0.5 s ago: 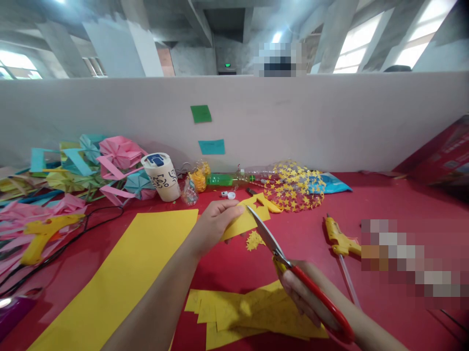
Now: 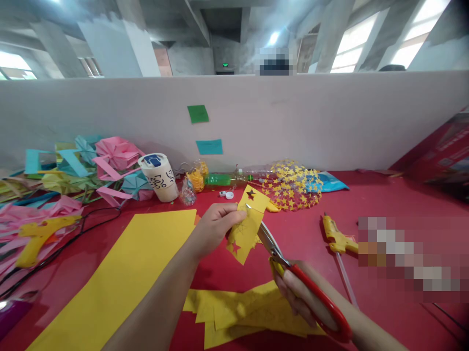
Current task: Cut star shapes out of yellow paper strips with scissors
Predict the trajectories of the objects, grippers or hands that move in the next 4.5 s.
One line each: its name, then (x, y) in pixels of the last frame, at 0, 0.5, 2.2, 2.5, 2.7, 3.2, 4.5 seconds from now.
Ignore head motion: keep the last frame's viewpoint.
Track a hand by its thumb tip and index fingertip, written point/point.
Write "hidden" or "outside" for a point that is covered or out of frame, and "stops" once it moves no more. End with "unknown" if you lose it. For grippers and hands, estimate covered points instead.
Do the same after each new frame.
red-handled scissors: (284, 263) hidden (282, 262) (290, 252) (295, 249) (286, 261) (284, 262)
yellow paper strip with star cutouts: (246, 224) (250, 226) (235, 224) (244, 208) (251, 202) (226, 209) (225, 197)
left hand: (249, 213)/(241, 230) (250, 215)/(244, 232) (241, 211)/(232, 222) (232, 197)/(234, 197) (260, 236)/(257, 232) (245, 205)/(249, 220) (246, 206)/(240, 226)

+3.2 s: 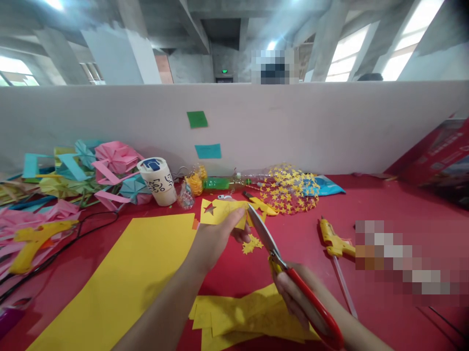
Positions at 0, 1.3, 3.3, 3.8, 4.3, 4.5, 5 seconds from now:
yellow paper strip with star cutouts: (224, 213) (223, 200) (230, 217) (230, 217) (227, 210) (229, 194) (232, 216)
left hand: (243, 209)/(247, 224) (243, 210)/(238, 230) (249, 212)/(245, 238) (248, 212)/(247, 241) (244, 210)/(246, 234) (242, 206)/(246, 217) (252, 216)/(258, 228)

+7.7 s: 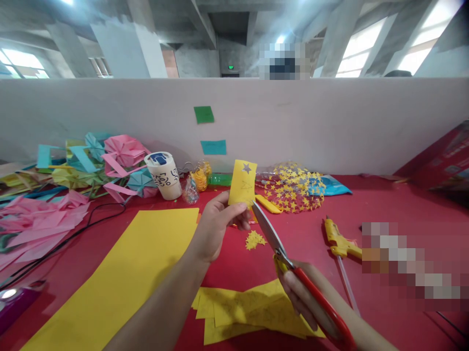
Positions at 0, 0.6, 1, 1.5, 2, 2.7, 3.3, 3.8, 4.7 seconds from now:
left hand: (245, 203)/(247, 206) (243, 204)/(244, 207) (241, 205)/(241, 209) (242, 206)/(241, 210) (247, 210)/(246, 218) (242, 213)/(238, 220) (253, 211)/(253, 220) stops
right hand: (279, 268)/(291, 291) (277, 269)/(294, 292) (269, 277)/(290, 291) (270, 276)/(290, 290) (279, 274)/(290, 294) (275, 272)/(290, 293) (282, 269)/(282, 294) unknown

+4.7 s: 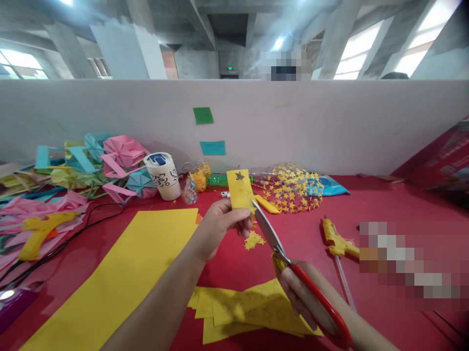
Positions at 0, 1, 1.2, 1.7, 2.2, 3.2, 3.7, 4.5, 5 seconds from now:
yellow paper strip with star cutouts: (240, 191) (262, 193) (265, 198) (265, 202) (263, 203) (254, 190) (255, 191) (261, 196) (265, 207)
left hand: (250, 210)/(250, 217) (243, 201)/(242, 214) (245, 204)/(244, 216) (244, 205)/(243, 217) (243, 206)/(240, 218) (247, 211)/(247, 225) (249, 213)/(247, 224) (245, 209)/(243, 222) (242, 204)/(240, 214)
right hand: (271, 272)/(285, 287) (270, 275)/(284, 288) (275, 270)/(282, 291) (273, 271)/(285, 288) (268, 279)/(283, 293) (276, 274)/(286, 294) (270, 273)/(284, 293) (269, 274)/(291, 296) (274, 268)/(289, 290)

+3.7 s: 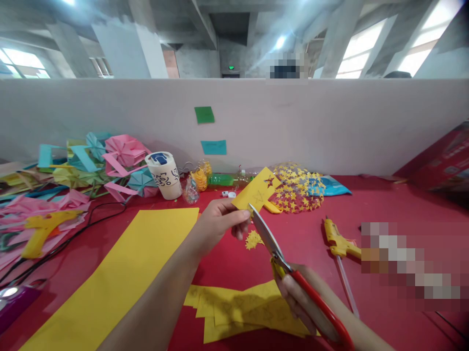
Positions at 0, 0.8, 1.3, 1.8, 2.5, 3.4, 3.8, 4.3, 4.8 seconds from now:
yellow paper strip with star cutouts: (256, 191) (263, 196) (266, 207) (262, 211) (255, 202) stops
left hand: (250, 213)/(248, 224) (247, 208)/(245, 222) (244, 204)/(241, 213) (243, 207)/(240, 216) (244, 201)/(245, 211) (246, 204)/(245, 214) (247, 205)/(245, 216) stops

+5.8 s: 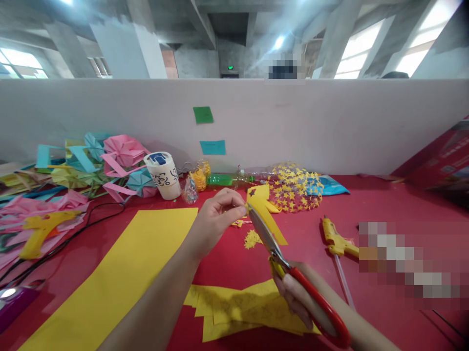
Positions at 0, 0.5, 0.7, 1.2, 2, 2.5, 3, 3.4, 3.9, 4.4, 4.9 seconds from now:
red-handled scissors: (283, 263) (284, 263) (283, 262) (284, 261) (300, 234) (302, 233) (303, 233) (304, 232) (301, 240) (283, 259) (282, 260)
yellow paper strip with star cutouts: (265, 214) (275, 217) (275, 213) (274, 216) (259, 234) (269, 240) (279, 246) (287, 251) (277, 240) (243, 201) (248, 204)
left hand: (245, 208)/(241, 217) (250, 210)/(246, 218) (250, 210)/(247, 218) (249, 209)/(245, 217) (257, 227)/(253, 232) (268, 245)/(265, 248) (253, 243)/(249, 250) (279, 260)/(282, 251) (273, 235)/(269, 237) (241, 202)/(238, 199) (243, 204)/(237, 200)
right hand: (277, 274)/(287, 296) (280, 270)/(282, 295) (276, 269)/(281, 293) (276, 269)/(288, 290) (292, 236)/(284, 254) unknown

